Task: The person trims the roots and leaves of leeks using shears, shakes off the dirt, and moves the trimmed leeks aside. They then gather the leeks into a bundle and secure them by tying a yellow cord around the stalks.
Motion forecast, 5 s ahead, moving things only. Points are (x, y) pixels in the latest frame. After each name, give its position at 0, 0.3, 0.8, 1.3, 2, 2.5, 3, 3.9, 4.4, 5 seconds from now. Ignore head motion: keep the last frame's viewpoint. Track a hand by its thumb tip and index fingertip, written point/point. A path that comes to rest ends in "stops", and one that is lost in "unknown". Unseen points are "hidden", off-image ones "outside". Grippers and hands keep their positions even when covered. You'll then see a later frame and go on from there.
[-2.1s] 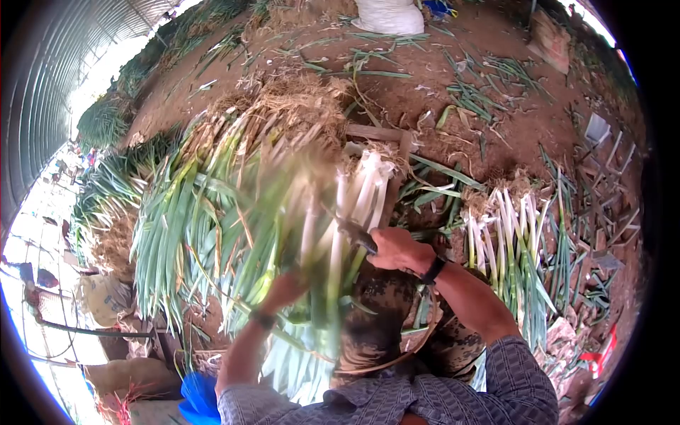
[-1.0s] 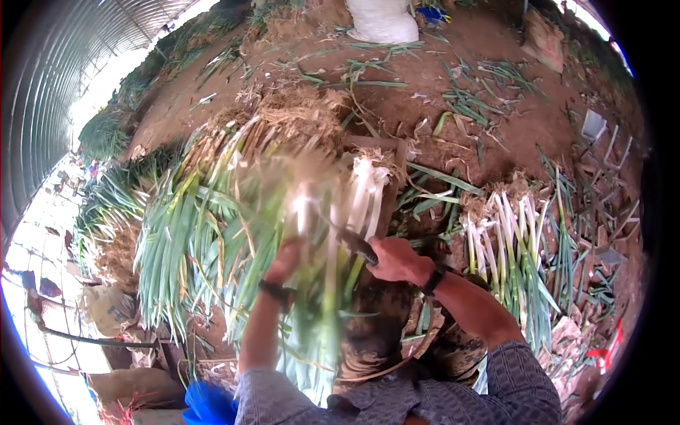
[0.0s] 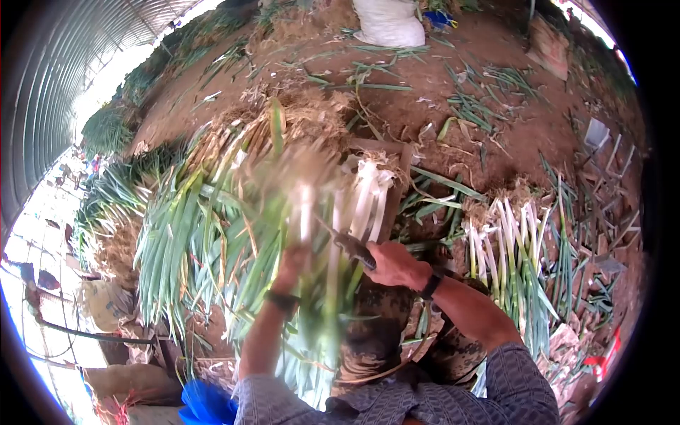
air blow gun with yellow hose: (354, 249) (355, 250) (355, 249) (354, 247) (359, 249) (361, 246) (370, 240) (365, 245) (356, 259) (353, 264)
small bunch of leeks: (303, 250) (302, 252) (301, 250) (290, 249) (297, 245) (302, 250) (310, 256) (317, 264) stops
left hand: (305, 247)/(310, 250) (300, 241)/(310, 250) (293, 240)/(305, 250) (284, 231)/(303, 254) (295, 232)/(303, 258) (295, 234)/(309, 255) (316, 243)/(320, 249) (299, 246)/(294, 245) (297, 263)/(288, 261) (277, 250)/(268, 245)
right hand: (367, 267)/(373, 253) (366, 268)/(373, 253) (366, 265)/(370, 250) (365, 268)/(371, 251) (371, 268)/(377, 252) (374, 268)/(381, 253) (378, 263)/(385, 249) (366, 269)/(371, 268) (367, 282)/(375, 275) (367, 288)/(372, 270)

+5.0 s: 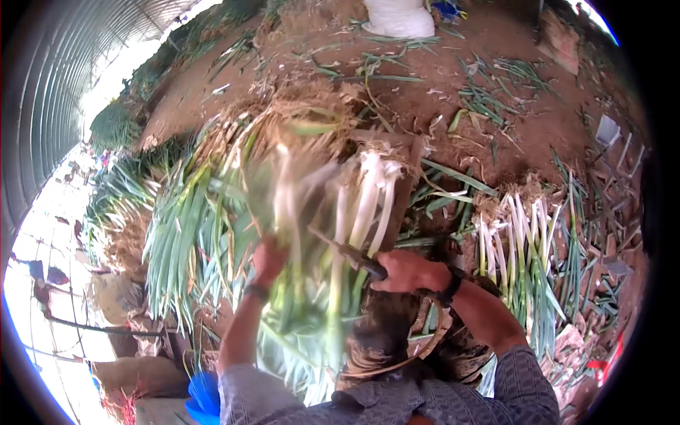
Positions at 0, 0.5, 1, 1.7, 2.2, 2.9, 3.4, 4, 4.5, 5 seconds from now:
air blow gun with yellow hose: (360, 260) (359, 230) (362, 226) (355, 285) (374, 244) (368, 257) (375, 248) (353, 257) (356, 252) (360, 232)
long leek with roots: (283, 239) (284, 224) (293, 232) (283, 240) (315, 254) hidden hidden hidden hidden hidden
left hand: (284, 245)/(276, 239) (293, 231)/(293, 233) (305, 245)/(302, 243) (288, 236)/(289, 237) (324, 259)/(322, 247) (315, 241)/(314, 238) (297, 220)/(286, 213) (287, 213)/(290, 203) (294, 215)/(297, 209) (302, 209)/(305, 215)
right hand: (374, 286)/(380, 266) (368, 255)/(376, 238) (368, 248)/(376, 230) (378, 304)/(377, 288) (382, 275)/(389, 259) (384, 283)/(388, 278) (378, 274)/(392, 263) (368, 276)/(375, 257) (371, 275)/(379, 254) (369, 260)/(377, 240)

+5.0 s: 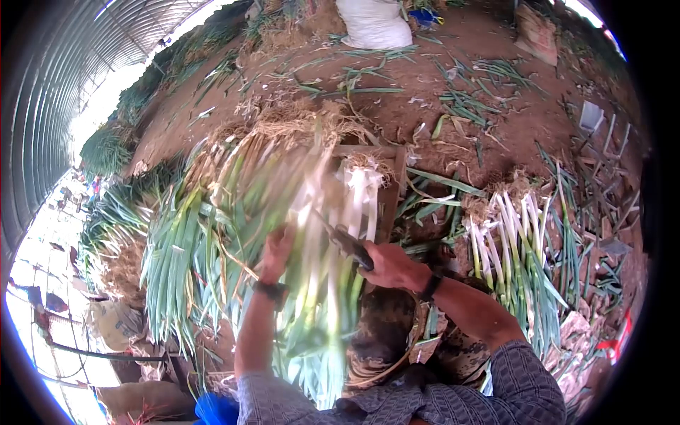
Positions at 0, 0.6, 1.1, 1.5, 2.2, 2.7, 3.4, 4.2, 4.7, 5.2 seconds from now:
air blow gun with yellow hose: (350, 245) (350, 246) (358, 225) (357, 233) (369, 248) (370, 260) (352, 257) (350, 241) (339, 233) (333, 255)
small bunch of leeks: (289, 234) (276, 238) (289, 243) (284, 250) (287, 263) (286, 259) (291, 262) hidden hidden hidden
left hand: (292, 227)/(296, 232) (275, 226)/(281, 230) (286, 248)/(286, 252) (280, 258)/(284, 257) (281, 267)/(285, 268) (290, 260)/(285, 256) (290, 247)/(287, 241) (291, 211)/(283, 203) (271, 211)/(267, 206) (270, 207)/(281, 203)
right hand: (360, 271)/(366, 251) (359, 266)/(366, 250) (359, 251)/(369, 239) (362, 255)/(370, 241) (381, 276)/(392, 265) (385, 288)/(397, 278) (361, 280)/(371, 275) (353, 267)/(358, 262) (346, 253)/(353, 240) (348, 274)/(351, 261)

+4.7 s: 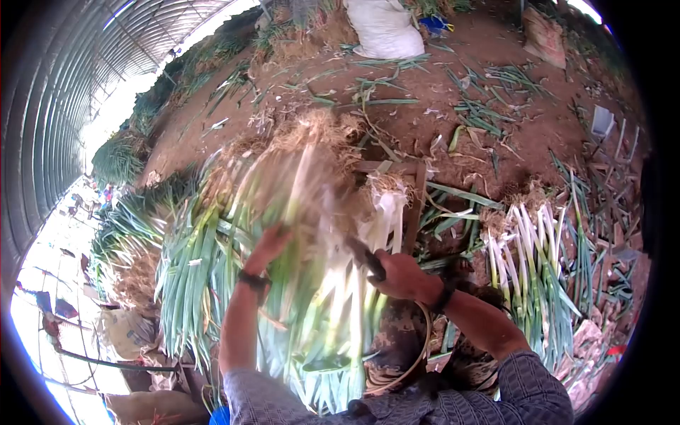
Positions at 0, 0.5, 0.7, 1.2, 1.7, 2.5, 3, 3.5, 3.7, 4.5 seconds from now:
air blow gun with yellow hose: (364, 256) (359, 278) (364, 279) (363, 271) (370, 256) (380, 246) (366, 296) (364, 292) (365, 284) (366, 282)
handful of leafy leeks: (287, 228) (290, 235) (300, 231) (301, 233) (307, 247) (317, 269) (286, 268) (281, 256) (291, 255) (301, 278)
left hand: (294, 232)/(289, 226) (297, 234)/(307, 227) (303, 231)/(305, 230) (304, 227)/(308, 228) (318, 246)/(315, 245) (325, 277)/(314, 271) (291, 265)/(292, 265) (292, 251)/(292, 255) (283, 249)/(293, 259) (305, 279)/(297, 274)
right hand: (372, 276)/(379, 262) (374, 297)/(377, 283) (380, 299)/(383, 285) (377, 294)/(383, 278) (376, 278)/(385, 263) (385, 268)/(395, 256) (385, 316)/(388, 298) (383, 315)/(384, 298) (381, 308)/(384, 290) (383, 309)/(381, 286)

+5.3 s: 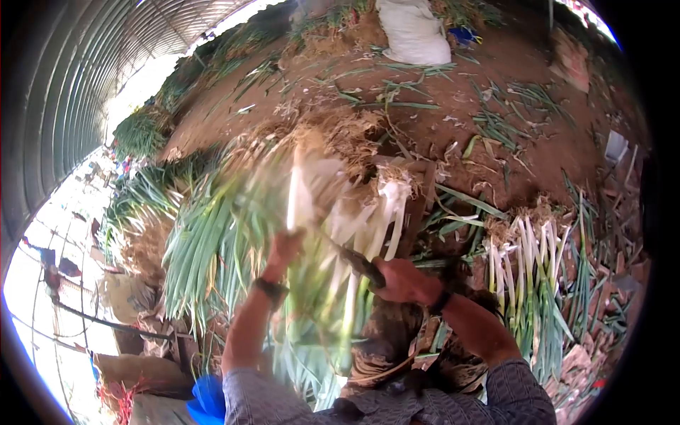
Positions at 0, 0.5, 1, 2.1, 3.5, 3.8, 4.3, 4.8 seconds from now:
air blow gun with yellow hose: (361, 265) (377, 235) (376, 239) (389, 261) (415, 264) (368, 339) (364, 343) (356, 338)
handful of leafy leeks: (292, 236) (309, 236) (310, 246) (316, 259) (315, 267) (310, 272) stops
left hand: (303, 233)/(301, 238) (319, 236)/(315, 241) (313, 250)/(310, 256) (331, 268)/(329, 244) (311, 266)/(312, 258) stops
right hand: (372, 287)/(379, 271) (378, 260)/(387, 245) (379, 264)/(386, 249) (388, 286)/(400, 289) (416, 287)/(423, 271) (383, 358)/(388, 338) (379, 358)/(386, 340) (373, 354)/(378, 334)

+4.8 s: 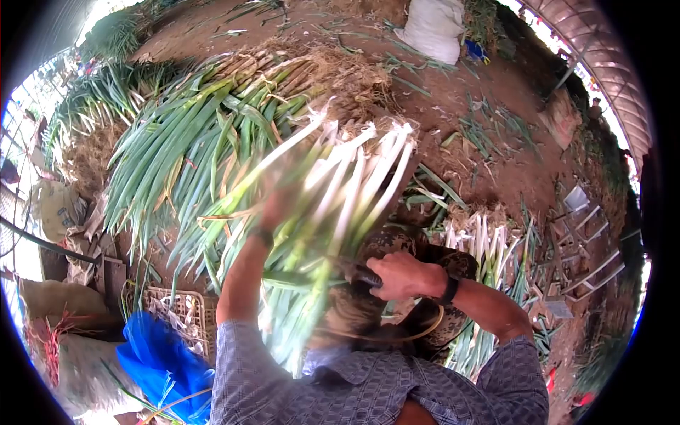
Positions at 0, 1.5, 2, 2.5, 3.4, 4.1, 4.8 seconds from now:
air blow gun with yellow hose: (359, 273) (340, 221) (396, 208) (402, 219) hidden hidden hidden
handful of leafy leeks: (292, 202) (272, 205) (309, 195) (316, 192) hidden hidden hidden
left hand: (294, 194)/(297, 185) (265, 199)/(264, 184) (332, 206)/(322, 189) (352, 219)/(344, 198) (359, 198)/(361, 207) (393, 172)/(394, 161) (540, 224)/(534, 225)
right hand: (378, 291)/(383, 271) (356, 243)/(359, 233) (395, 227)/(404, 221) (401, 244)/(412, 239) (358, 190)/(368, 172) (460, 291)/(461, 288) (497, 275)/(495, 278)

